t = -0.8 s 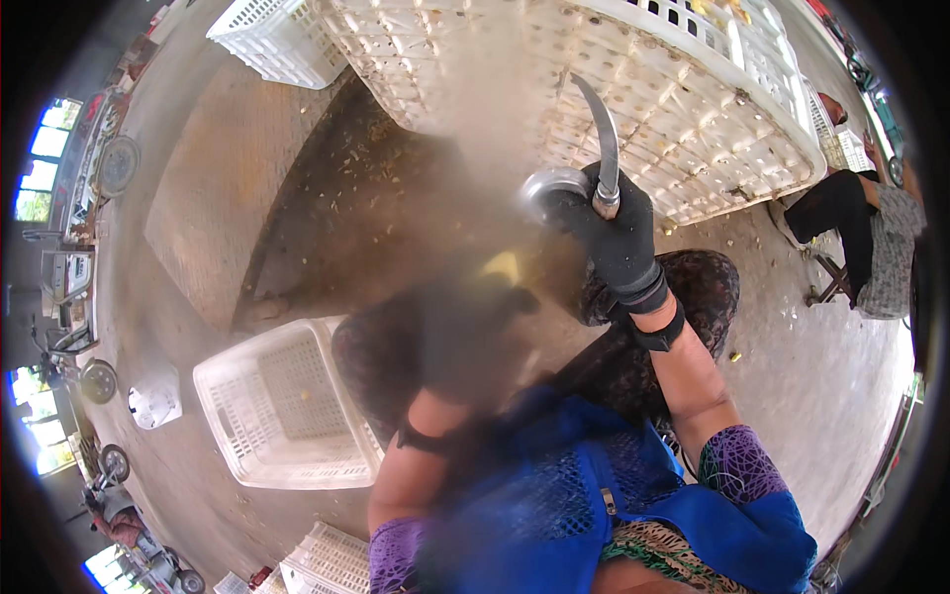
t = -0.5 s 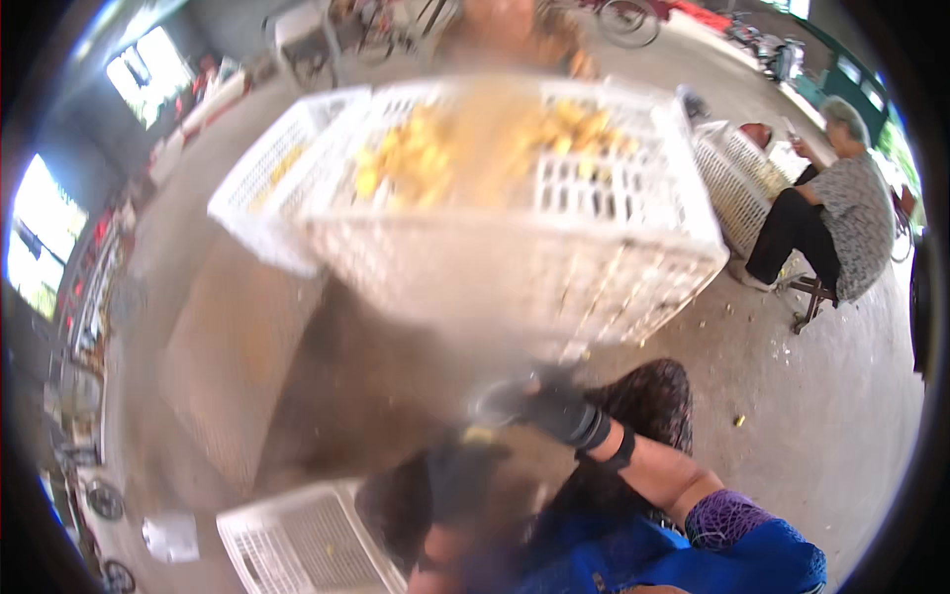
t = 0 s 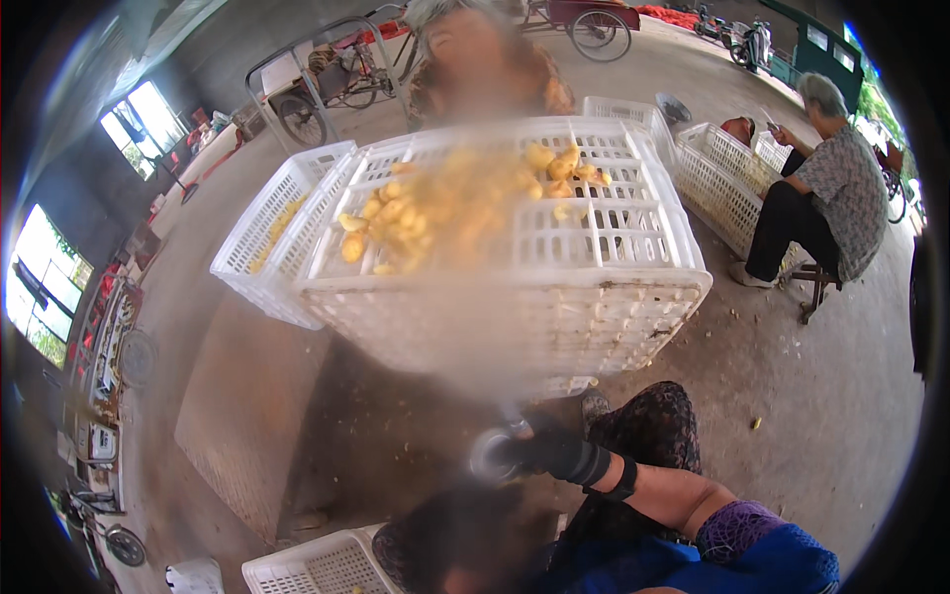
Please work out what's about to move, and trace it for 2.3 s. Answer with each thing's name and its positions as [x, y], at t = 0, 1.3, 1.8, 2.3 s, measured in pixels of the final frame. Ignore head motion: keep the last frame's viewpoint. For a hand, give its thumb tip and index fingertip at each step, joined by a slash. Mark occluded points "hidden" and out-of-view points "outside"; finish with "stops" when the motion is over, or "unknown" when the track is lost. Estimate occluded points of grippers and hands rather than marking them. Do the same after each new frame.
curved metal peeling knife: [515, 420] [514, 410] [534, 412] [536, 414]
left hand: [506, 478]/[506, 493] [463, 476]/[458, 491] [479, 470]/[493, 481] [479, 468]/[495, 486]
right hand: [494, 444]/[495, 438] [498, 446]/[498, 453] [521, 449]/[523, 448] [524, 455]/[529, 454]

